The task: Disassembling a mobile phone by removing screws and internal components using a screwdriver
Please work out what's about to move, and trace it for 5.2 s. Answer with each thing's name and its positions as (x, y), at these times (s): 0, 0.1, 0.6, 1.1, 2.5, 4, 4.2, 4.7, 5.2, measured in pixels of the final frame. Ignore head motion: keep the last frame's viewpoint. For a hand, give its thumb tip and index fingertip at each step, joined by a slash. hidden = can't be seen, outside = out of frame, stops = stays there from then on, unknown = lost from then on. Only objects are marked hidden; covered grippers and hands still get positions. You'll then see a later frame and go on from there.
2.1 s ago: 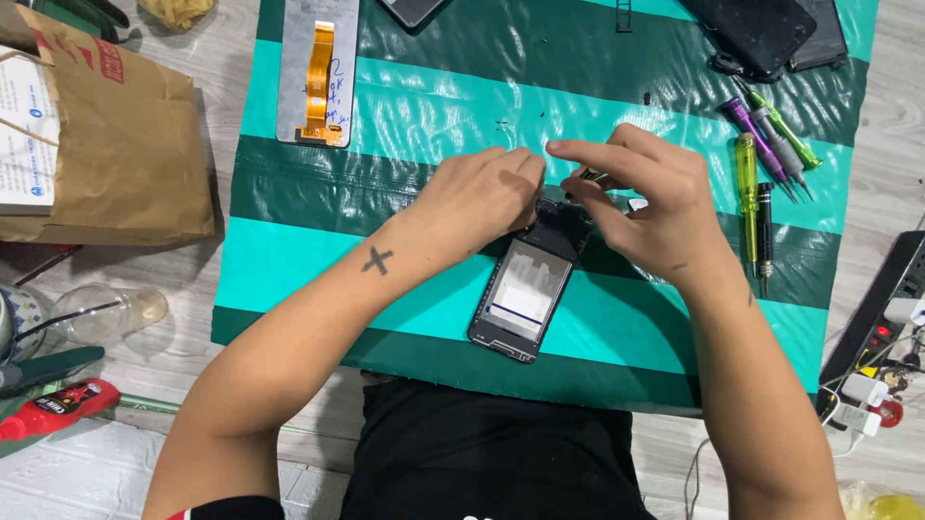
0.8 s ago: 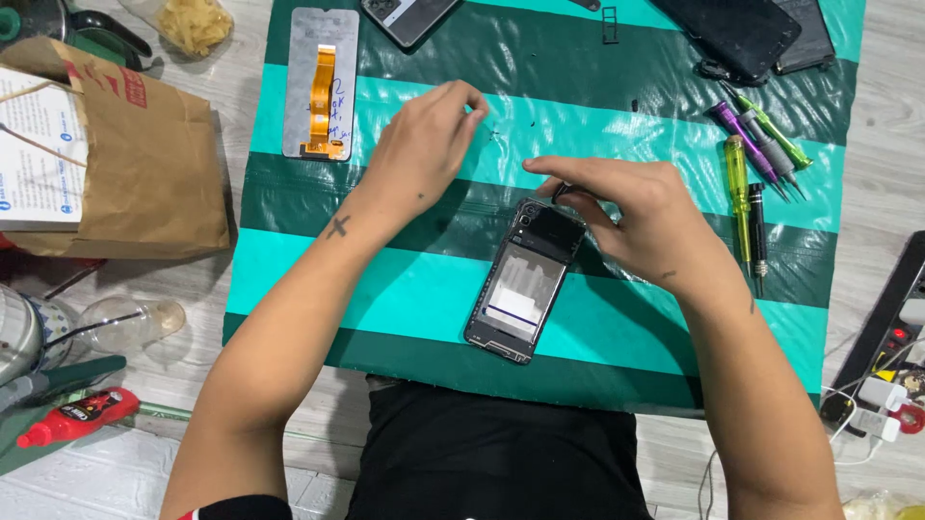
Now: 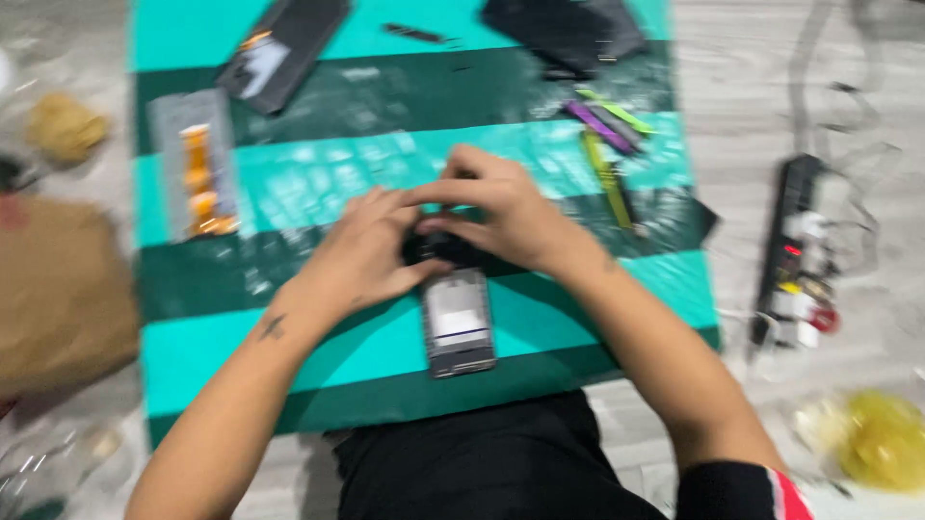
blue-capped precision screwdriver: hidden hidden hidden hidden (434, 212) (466, 184) (465, 189) (456, 197) (460, 222)
left hand: (447, 271)/(421, 235) (448, 269)/(427, 228) (435, 238)/(440, 215) (437, 235)/(447, 217) (432, 248)/(425, 218) (429, 226)/(420, 218) (411, 215)/(416, 223) (414, 217)/(416, 217) (431, 223)/(418, 211)
right hand: (426, 216)/(407, 197) (432, 215)/(413, 193) (439, 213)/(417, 196) (439, 213)/(415, 203) (422, 218)/(388, 197) (451, 170)/(437, 141) (450, 176)/(433, 151) (446, 202)/(430, 187) (461, 232)/(443, 220)

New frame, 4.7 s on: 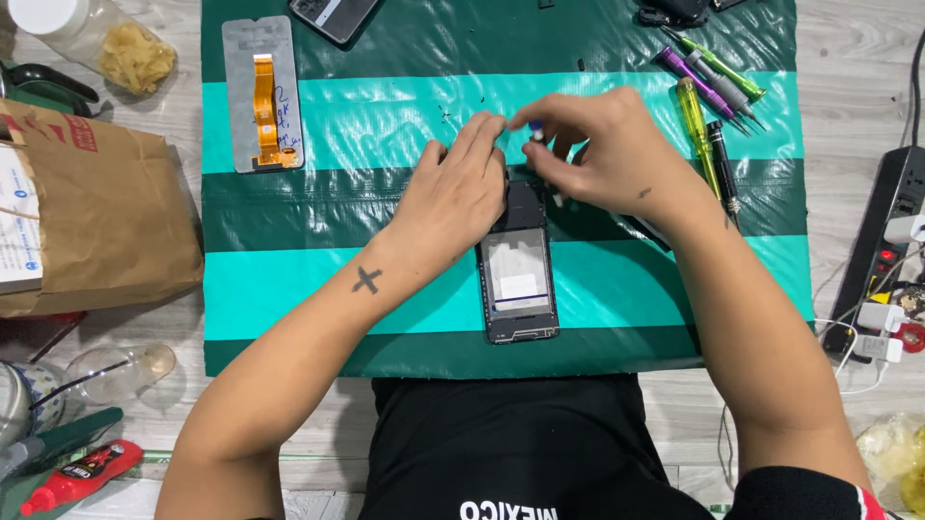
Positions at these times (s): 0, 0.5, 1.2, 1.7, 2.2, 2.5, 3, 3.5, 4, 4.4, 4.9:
blue-capped precision screwdriver: (539, 143) (534, 175) (528, 178) (541, 132) (541, 131) (539, 138) (551, 151) (566, 135) (543, 204) (545, 203) (538, 129)
left hand: (485, 165)/(486, 167) (500, 176)/(488, 161) (486, 162)/(482, 164) (433, 99)/(436, 104) (517, 227)/(514, 174) (515, 226)/(510, 175) (515, 230)/(503, 181) (499, 221)/(483, 189) (505, 217)/(489, 186) (500, 235)/(489, 178) (508, 228)/(498, 180)
right hand: (527, 148)/(512, 130) (536, 186)/(515, 173) (540, 188)/(524, 180) (540, 144)/(520, 108) (523, 131)/(538, 121) (517, 146)/(540, 129) (535, 171)/(512, 144) (557, 145)/(535, 142) (531, 233)/(561, 234) (527, 240)/(553, 236) (518, 144)/(540, 135)

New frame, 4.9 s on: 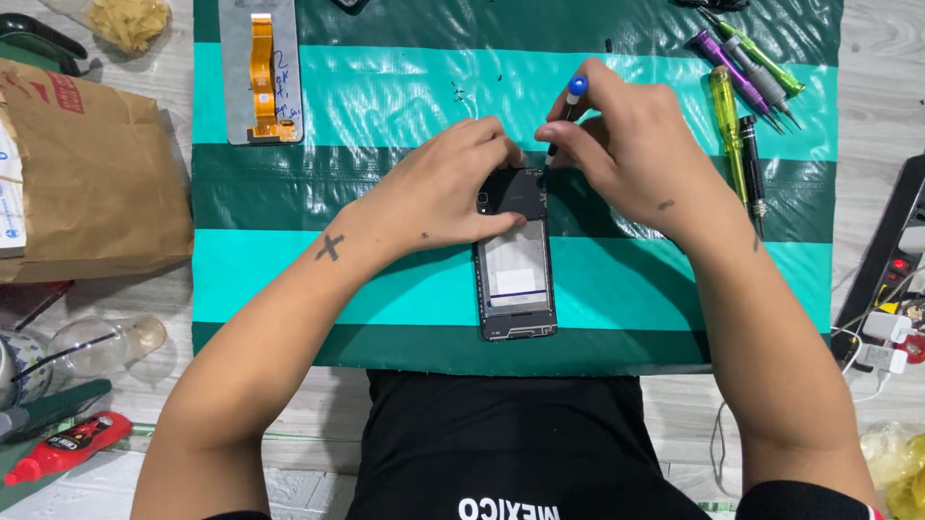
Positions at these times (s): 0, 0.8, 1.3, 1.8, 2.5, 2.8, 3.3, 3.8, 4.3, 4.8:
blue-capped precision screwdriver: (567, 116) (559, 126) (537, 136) (575, 141) (584, 142) (587, 142) (594, 143) (603, 136) (600, 140) (592, 137)
opened phone body: (515, 254) (513, 253) (519, 257) (536, 267) (539, 273) (535, 273) (538, 274) (543, 277) (550, 281) (536, 274)
left hand: (523, 221)/(515, 169) (523, 227)/(517, 127) (524, 222)/(522, 121) (523, 227)/(523, 158) (517, 232)/(494, 184) (517, 240)/(495, 184) (521, 230)/(514, 161) (523, 222)/(507, 193) (529, 229)/(526, 192) (523, 229)/(512, 196)
right hand: (543, 130)/(568, 122) (530, 154)/(569, 120) (535, 155)/(512, 117) (599, 158)/(534, 132) (587, 169)/(561, 153) (558, 175)/(556, 140) (563, 169)/(550, 133) (564, 147)/(556, 103) (564, 154)/(557, 101) (550, 158)/(532, 114)

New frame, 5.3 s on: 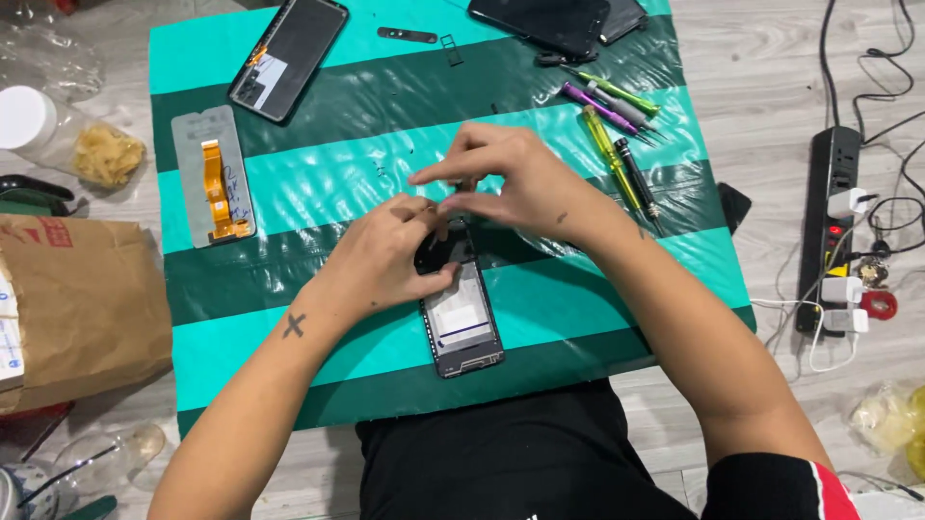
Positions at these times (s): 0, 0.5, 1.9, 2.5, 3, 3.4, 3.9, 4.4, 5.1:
blue-capped precision screwdriver: (462, 188) (447, 196) (485, 284) (524, 263) (531, 265) (525, 264) (573, 275) (573, 301) (600, 293)
black plastic motherboard cover: (445, 246) (445, 246) (458, 251) (452, 245) (441, 229) (437, 225) (433, 222) (438, 218) (423, 220)
left hand: (448, 269)/(438, 234) (459, 278)/(432, 241) (463, 267)/(453, 243) (465, 270)/(468, 219) (458, 252)/(456, 195) (450, 244)/(454, 195) (450, 230)/(453, 190) (451, 239)/(454, 186) (437, 226)/(444, 195)
right hand: (444, 206)/(417, 180) (438, 204)/(404, 193) (485, 285)/(460, 279) (510, 269)/(503, 263) (509, 280)/(499, 255) (511, 256)/(503, 234) (531, 274)/(564, 270) (573, 307)/(566, 290) (585, 297)/(580, 278)

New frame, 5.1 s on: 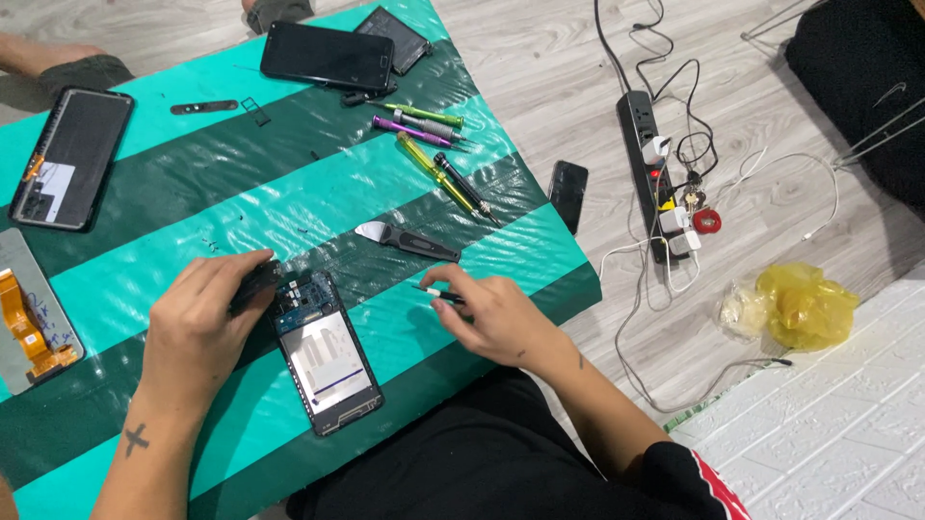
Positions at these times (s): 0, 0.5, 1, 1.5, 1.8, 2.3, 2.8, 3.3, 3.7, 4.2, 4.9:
blue-capped precision screwdriver: (447, 296) (421, 306) (294, 244) (297, 251) (271, 241) (277, 244) (269, 247) (267, 246) (288, 243) (279, 245) (267, 248)
black plastic motherboard cover: (256, 285) (238, 281) (230, 269) (264, 273) (228, 262) (232, 267) (228, 267) (228, 267) (112, 249) (151, 244) (159, 257)
left hand: (272, 286)/(266, 254) (262, 268)/(257, 262) (238, 281)/(237, 252) (257, 281)/(259, 255) (234, 271)/(234, 250) (229, 269)/(236, 251) (224, 268)/(229, 247) (223, 269)/(232, 252) (116, 253)/(112, 239) (151, 268)/(128, 215) (173, 263)/(123, 219)
right hand: (434, 305)/(426, 288) (422, 314)/(403, 301) (275, 266)/(264, 259) (279, 267)/(279, 268) (264, 257)/(260, 266) (261, 267)/(261, 267) (252, 273)/(241, 272) (242, 270)/(248, 271) (279, 260)/(270, 253) (236, 257)/(259, 230) (272, 252)/(254, 242)

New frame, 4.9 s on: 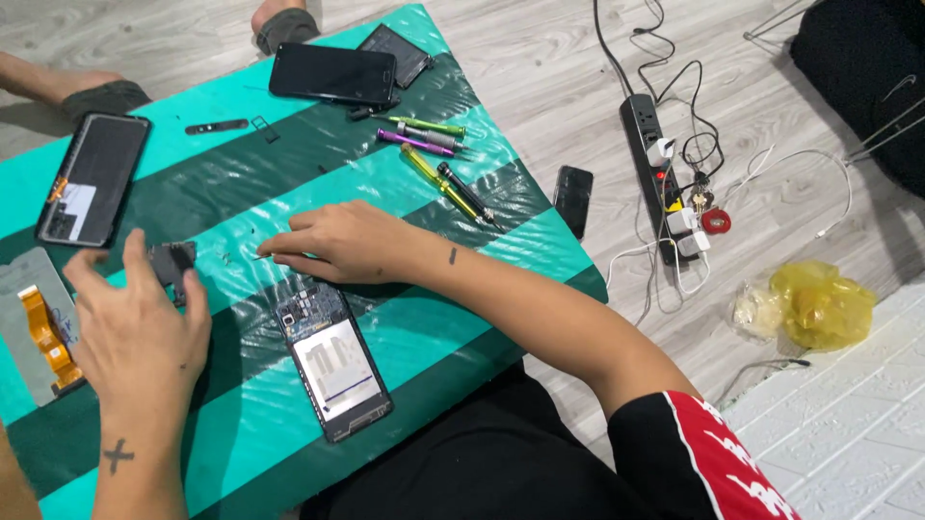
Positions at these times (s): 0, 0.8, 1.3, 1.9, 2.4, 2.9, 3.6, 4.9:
blue-capped precision screwdriver: (275, 257) (277, 275) (271, 277) (297, 201) (327, 179) hidden hidden hidden
left hand: (185, 273)/(136, 233) (255, 283)/(251, 284) (245, 282)/(248, 285) (270, 313)/(272, 293) (293, 344)/(286, 285) (286, 334)/(279, 280) (303, 330)/(292, 280) (302, 327)/(292, 281)
right hand: (280, 261)/(262, 251) (278, 283)/(285, 274) (281, 278)/(284, 276) (318, 214)/(273, 190) (345, 192)/(337, 187) (347, 204)/(348, 199) (372, 195)/(359, 190) (367, 197)/(360, 193)

